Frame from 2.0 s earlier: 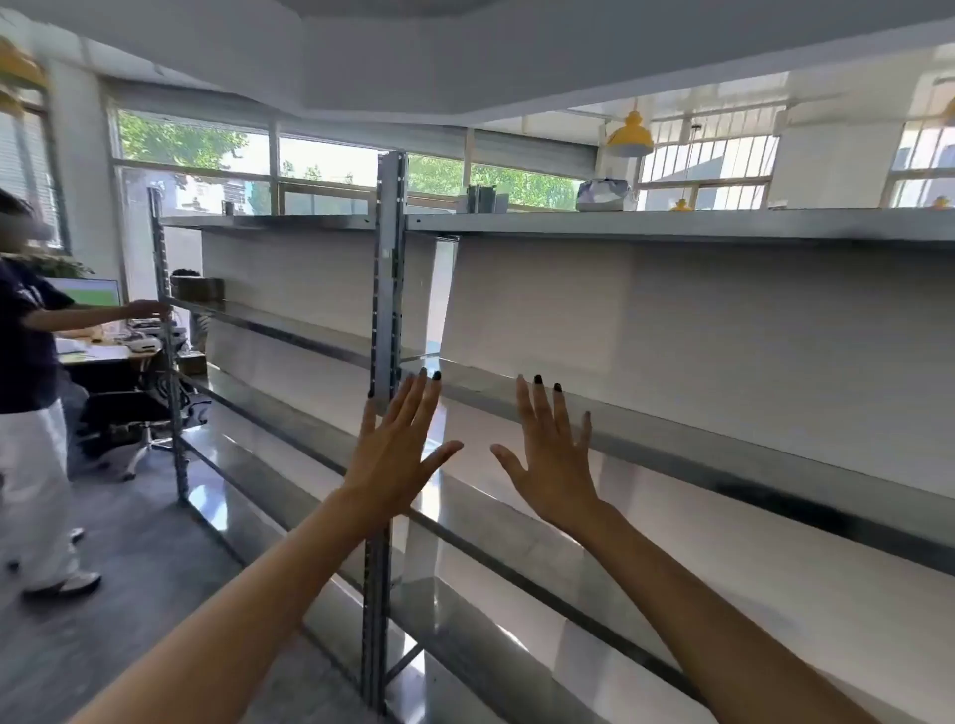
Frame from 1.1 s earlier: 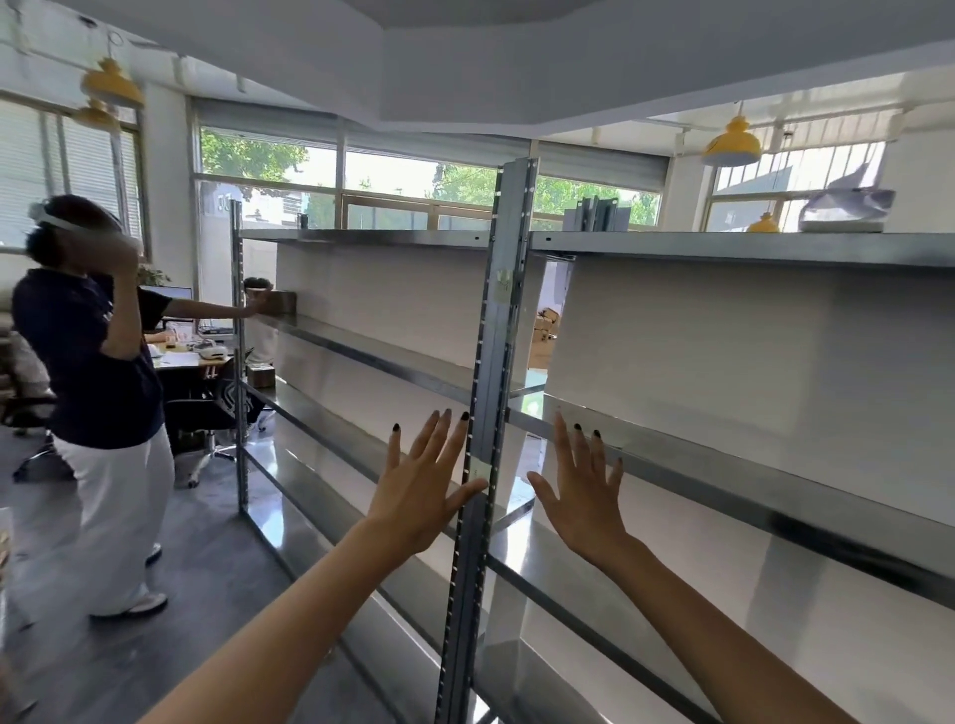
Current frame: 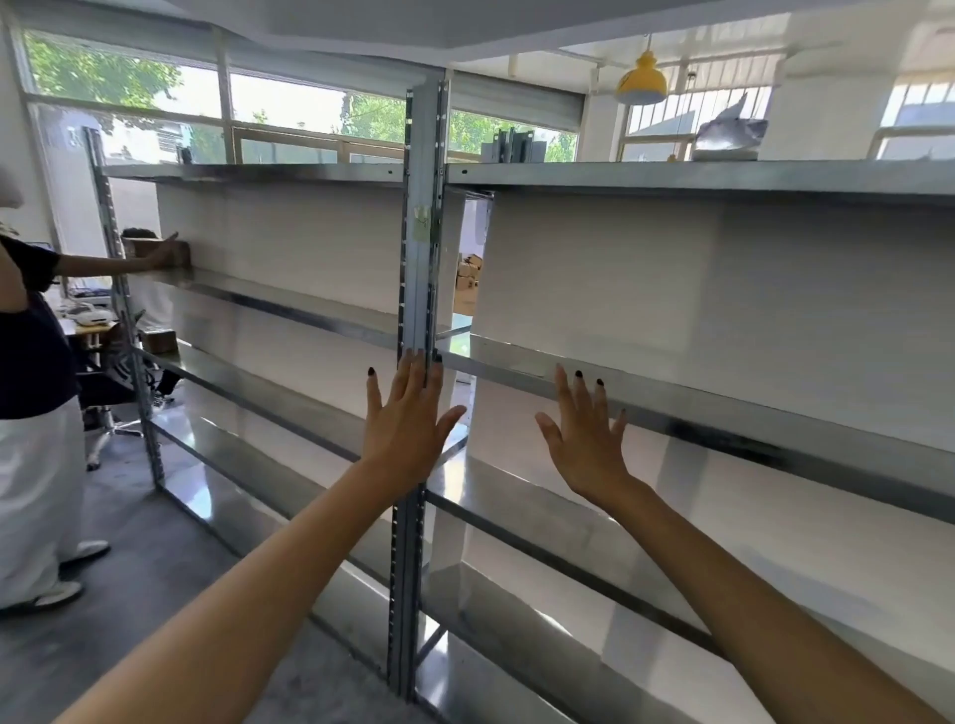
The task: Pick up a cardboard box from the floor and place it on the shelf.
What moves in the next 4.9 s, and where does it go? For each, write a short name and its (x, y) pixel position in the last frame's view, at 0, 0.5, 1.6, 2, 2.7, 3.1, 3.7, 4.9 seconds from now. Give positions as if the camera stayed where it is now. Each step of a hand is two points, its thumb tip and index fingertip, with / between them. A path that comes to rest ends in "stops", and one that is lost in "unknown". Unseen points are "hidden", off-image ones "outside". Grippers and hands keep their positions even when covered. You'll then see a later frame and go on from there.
left hand: (462, 408)/(438, 353) (551, 466)/(510, 390) outside outside unknown
right hand: (537, 413)/(561, 365) (628, 461)/(659, 402) outside outside unknown

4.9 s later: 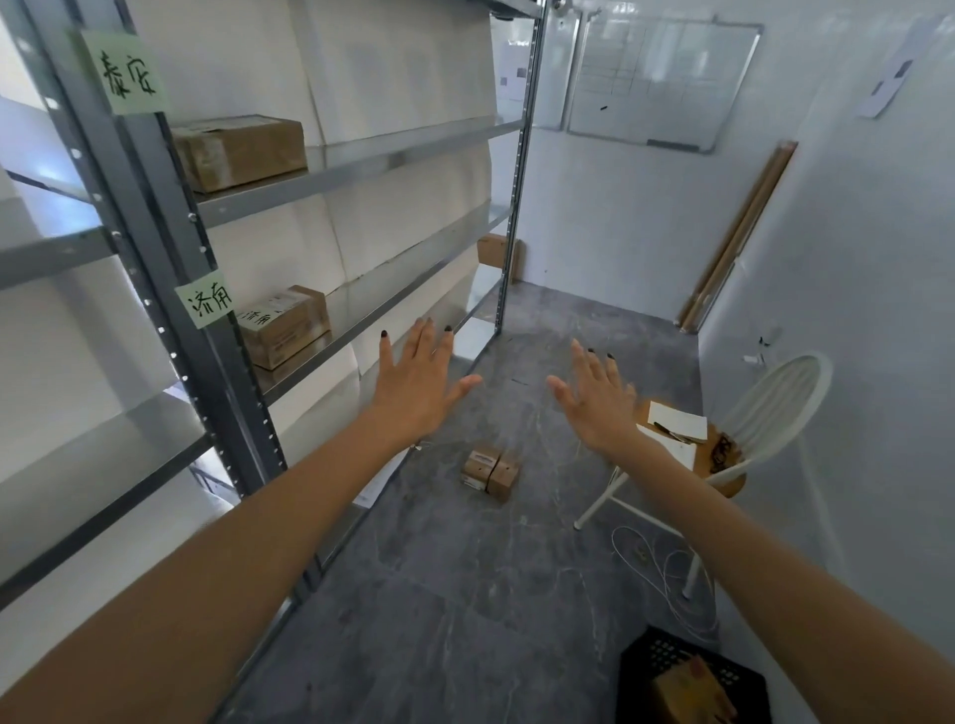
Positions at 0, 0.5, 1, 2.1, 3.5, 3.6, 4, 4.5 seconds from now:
taped cardboard box with green label: (480, 467) (480, 467) (480, 467) (480, 467) (475, 452) (474, 436) (490, 330) (504, 231)
left hand: (476, 372)/(448, 324) (500, 347)/(479, 308) (493, 297)/(478, 264) (514, 284)/(497, 268) (473, 462)/(471, 464) (469, 447)/(467, 450) (472, 332)/(477, 330) (475, 228)/(477, 226)
right hand: (553, 376)/(576, 341) (552, 344)/(569, 320) (525, 304)/(543, 285) (528, 294)/(537, 284) (483, 434)/(485, 435) (483, 417)/(484, 416) (514, 321)/(513, 320) (533, 224)/(533, 223)

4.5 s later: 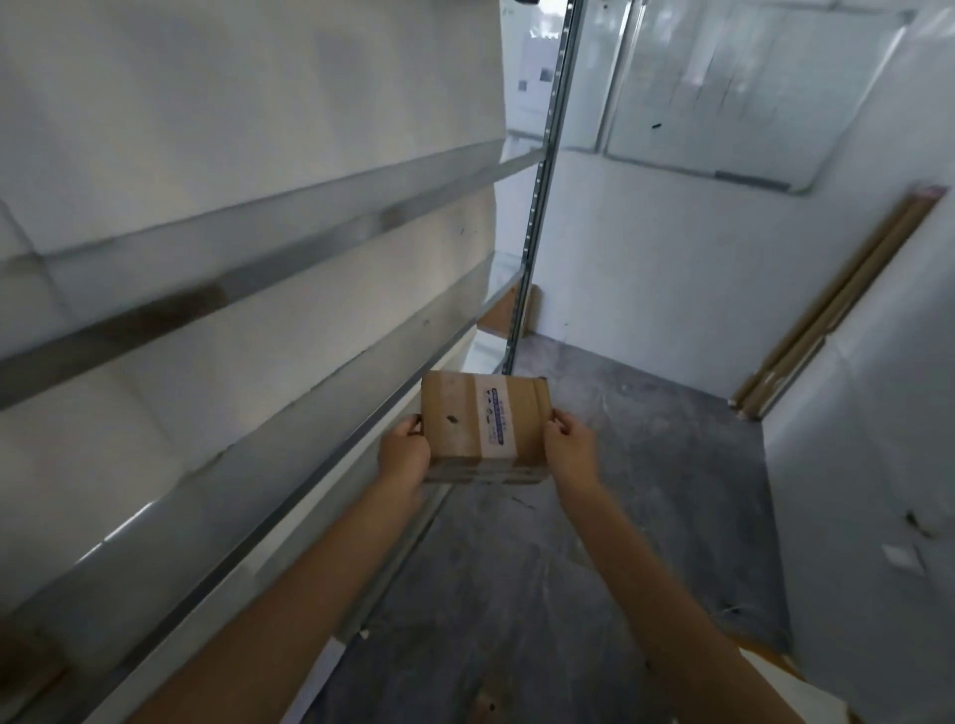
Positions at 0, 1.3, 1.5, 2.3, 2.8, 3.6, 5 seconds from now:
taped cardboard box with green label: (486, 425) (437, 570) outside hidden hidden hidden hidden
left hand: (419, 431)/(428, 414) (272, 555)/(316, 535) (151, 721)/(231, 687) unknown
right hand: (552, 423)/(550, 408) (571, 517)/(551, 479) (556, 621)/(527, 579) unknown

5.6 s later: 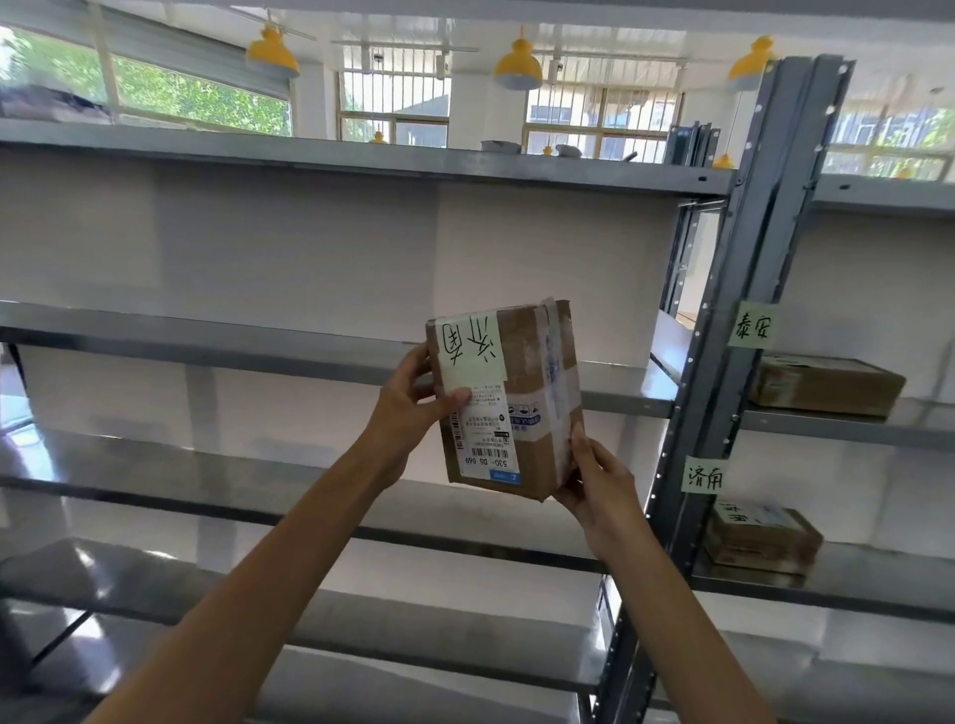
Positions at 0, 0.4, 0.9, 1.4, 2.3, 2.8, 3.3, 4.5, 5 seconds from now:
taped cardboard box with green label: (503, 397) (517, 397) (509, 401) (483, 399) (477, 417) (476, 393) (474, 373) (462, 372) (448, 382)
left hand: (467, 389)/(448, 346) (479, 384)/(469, 353) (483, 391)/(467, 353) (456, 392)/(430, 359) (438, 398)/(417, 373) (432, 400)/(405, 396) (425, 388)/(411, 384) (431, 409)/(399, 397) (419, 435)/(398, 404)
right hand: (575, 433)/(555, 436) (581, 441)/(549, 443) (558, 453)/(524, 462) (547, 427)/(518, 433) (522, 442)/(550, 419) (527, 429)/(536, 401) (542, 377)/(546, 357) (483, 383)/(521, 354) (478, 391)/(513, 351)

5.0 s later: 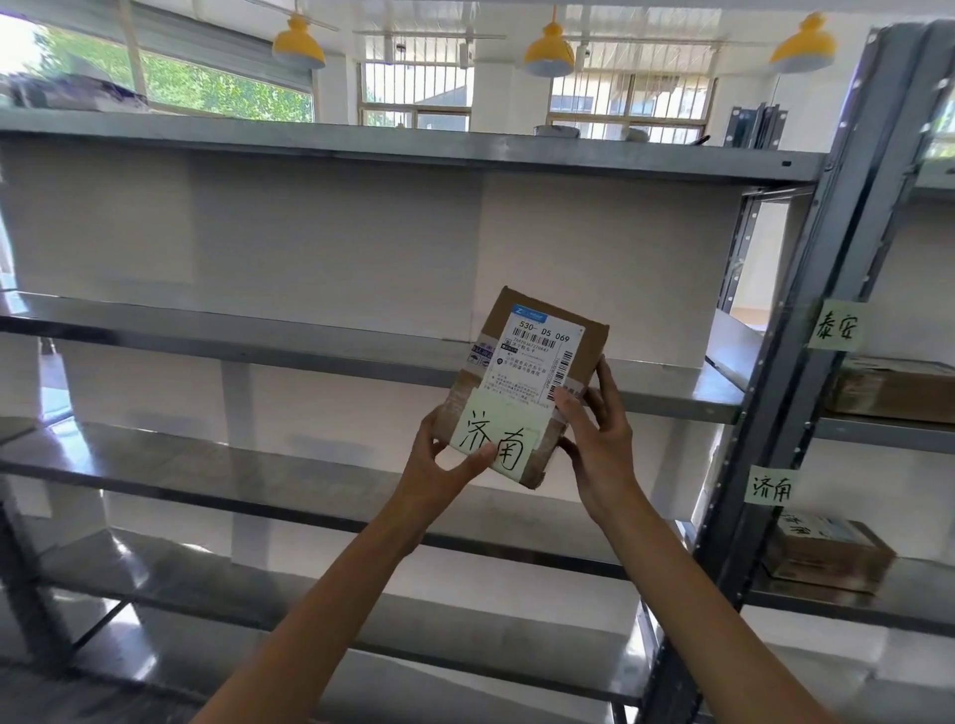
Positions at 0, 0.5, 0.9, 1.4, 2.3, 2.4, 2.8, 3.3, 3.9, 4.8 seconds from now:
taped cardboard box with green label: (522, 388) (528, 387) (506, 385) (452, 394) (230, 379) (199, 384) (136, 382) (99, 372) (61, 359) outside
left hand: (496, 447)/(463, 411) (504, 475)/(473, 421) (435, 407)/(446, 407) (394, 391)/(422, 398) (109, 375)/(143, 366) (69, 378)/(98, 366) outside/(31, 371) outside/(12, 352) outside outside
right hand: (554, 398)/(592, 354) (583, 375)/(566, 361) (562, 371)/(544, 356) (509, 380)/(474, 375) (237, 345)/(217, 349) (203, 344)/(183, 350) (126, 337)/(104, 349) (103, 329)/(75, 334) (71, 315)/(53, 316) outside

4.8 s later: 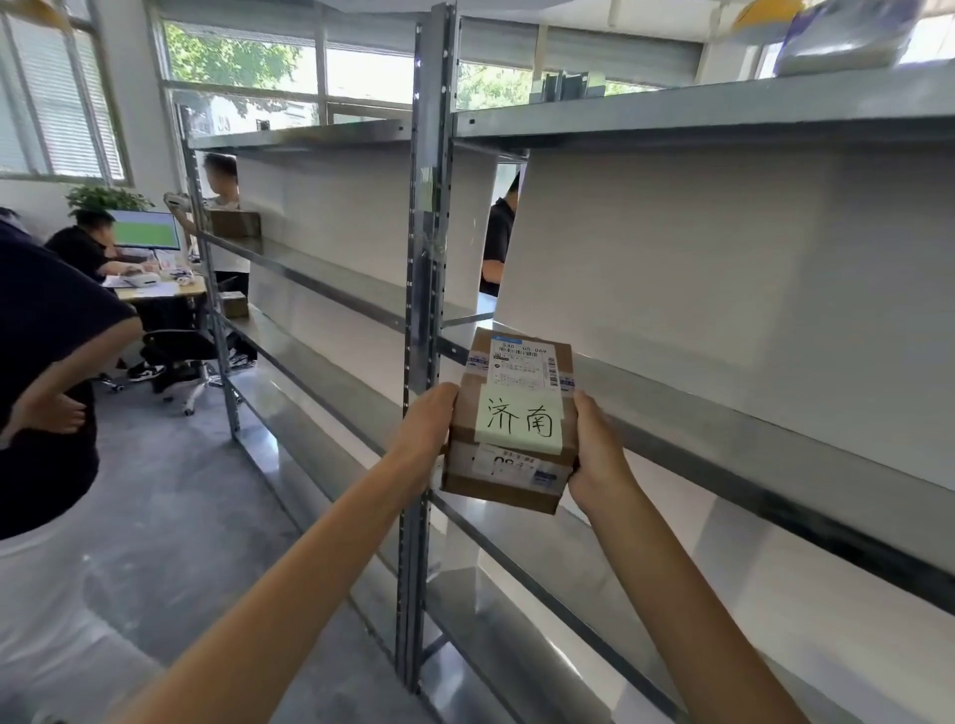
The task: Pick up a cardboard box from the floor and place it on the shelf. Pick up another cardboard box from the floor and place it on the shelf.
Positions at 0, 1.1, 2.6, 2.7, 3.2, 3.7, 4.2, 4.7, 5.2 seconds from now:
taped cardboard box with green label: (510, 419) (501, 336) (495, 327) (495, 327) (495, 327) hidden hidden hidden hidden
left hand: (452, 382)/(473, 403) (455, 283)/(464, 302) (528, 263)/(535, 261) (551, 270)/(559, 264) (682, 386)/(701, 362) outside unknown
right hand: (572, 391)/(545, 389) (522, 306)/(523, 307) (543, 275)/(565, 264) (567, 283)/(587, 273) (693, 375)/(724, 359) outside unknown

